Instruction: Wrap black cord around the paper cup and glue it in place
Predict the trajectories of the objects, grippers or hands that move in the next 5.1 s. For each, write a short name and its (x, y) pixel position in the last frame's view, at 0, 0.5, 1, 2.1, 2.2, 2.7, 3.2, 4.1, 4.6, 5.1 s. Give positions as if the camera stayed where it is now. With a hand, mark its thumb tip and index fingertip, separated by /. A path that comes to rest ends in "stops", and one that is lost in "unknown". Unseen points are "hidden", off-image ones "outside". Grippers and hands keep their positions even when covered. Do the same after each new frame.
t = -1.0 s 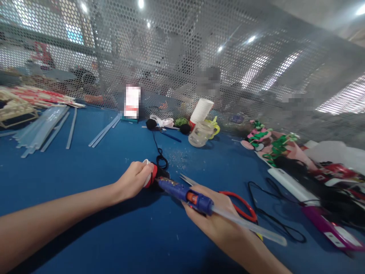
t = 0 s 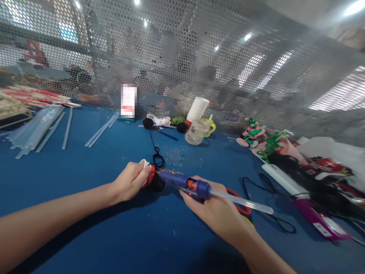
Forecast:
red and white paper cup wrapped in black cord: (152, 177) (154, 178) (153, 176) (152, 174) (152, 175) (155, 179) (153, 178) (154, 178) (156, 182) (154, 187)
blue hot glue gun: (186, 183) (186, 176) (187, 183) (181, 191) (184, 188) (186, 176) (200, 150) (196, 155) stops
black cord: (158, 158) (158, 158) (158, 158) (158, 158) (158, 158) (158, 158) (158, 158) (157, 158) (163, 157) (172, 154)
right hand: (183, 189)/(187, 195) (184, 184)/(187, 191) (185, 189)/(188, 196) (184, 197)/(185, 202) (184, 193)/(186, 198) (184, 183)/(186, 191) (195, 157)/(196, 161) (160, 154)/(160, 169) (167, 147)/(167, 154) (178, 142)/(178, 150)

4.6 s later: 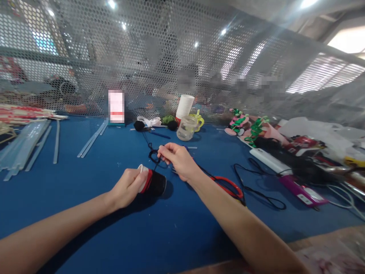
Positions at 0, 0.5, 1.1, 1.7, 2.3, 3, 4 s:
red and white paper cup wrapped in black cord: (152, 183) (151, 188) (156, 191) (157, 192) (157, 191) (157, 192) (152, 175)
black cord: (156, 158) (163, 154) (160, 156) (155, 159) (157, 157) (152, 160) (145, 159)
left hand: (147, 170)/(140, 188) (148, 169)/(144, 185) (151, 174)/(140, 194) (149, 182)/(137, 200) (150, 182)/(138, 200) (150, 189)/(140, 208) (149, 156)/(153, 170)
right hand: (158, 148)/(160, 155) (168, 142)/(169, 149) (162, 146)/(165, 155) (155, 156)/(159, 163) (157, 153)/(161, 160) (148, 170)/(155, 175) (155, 189)/(153, 163)

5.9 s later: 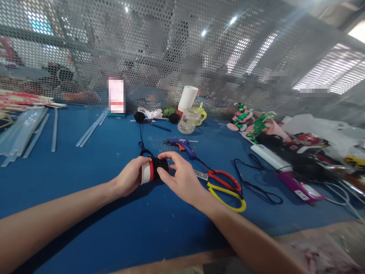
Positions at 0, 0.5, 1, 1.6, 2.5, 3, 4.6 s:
red and white paper cup wrapped in black cord: (154, 170) (154, 171) (153, 171) (154, 168) (157, 181) (163, 198) (144, 168)
blue hot glue gun: (181, 144) (181, 144) (181, 144) (181, 144) (181, 144) hidden (175, 163)
black cord: (144, 149) (144, 149) (144, 149) (144, 149) (148, 156) (152, 143) (139, 145)
right hand: (161, 169)/(158, 158) (159, 173)/(156, 160) (160, 171)/(157, 157) (160, 170)/(159, 154) (157, 169)/(149, 158) (149, 121)/(140, 129) (173, 174)/(173, 176)

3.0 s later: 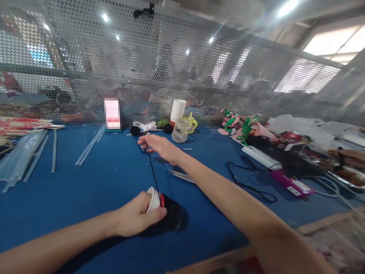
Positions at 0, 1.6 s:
red and white paper cup wrapped in black cord: (163, 208) (143, 180)
black cord: (149, 155) (138, 158)
left hand: (168, 208)/(152, 218) (142, 169)/(144, 174)
right hand: (145, 137)/(138, 144) (171, 183)/(171, 186)

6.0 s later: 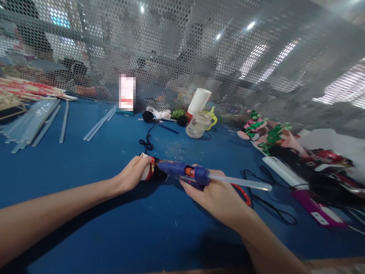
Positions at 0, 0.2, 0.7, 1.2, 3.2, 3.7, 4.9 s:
red and white paper cup wrapped in black cord: (152, 168) (153, 168) (153, 168) (151, 167) (160, 175) (162, 178) (164, 183)
blue hot glue gun: (185, 170) (185, 170) (186, 175) (182, 175) (205, 152) stops
black cord: (147, 143) (147, 143) (147, 143) (147, 143) (147, 144) (151, 147) (161, 154)
left hand: (152, 158)/(155, 171) (152, 158)/(156, 170) (152, 158)/(157, 170) (151, 156)/(153, 166) (156, 180)/(156, 183) (158, 181)/(157, 183) (163, 175)/(169, 179)
right hand: (185, 179)/(188, 186) (186, 179)/(189, 186) (185, 181)/(189, 188) (185, 181)/(188, 189) (159, 154)/(157, 165) (163, 157)/(163, 161) (178, 147)/(174, 144)

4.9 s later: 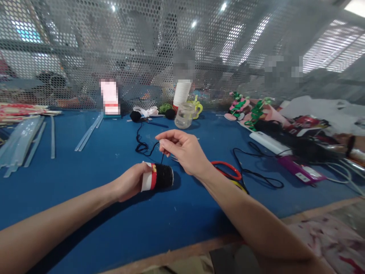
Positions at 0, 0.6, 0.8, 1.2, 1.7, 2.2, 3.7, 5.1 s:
left hand: (154, 170)/(161, 172) (156, 180)/(156, 185) (155, 181)/(154, 186) (154, 182)/(150, 187) (155, 182)/(152, 187) (153, 183)/(151, 187) (152, 180)/(149, 185) (152, 177)/(149, 183)
right hand: (162, 141)/(157, 139) (157, 149)/(152, 148) (155, 152)/(151, 152) (156, 154)/(151, 153) (156, 154)/(150, 155) (155, 156)/(148, 157) (157, 152)/(151, 153) (154, 155)/(150, 156)

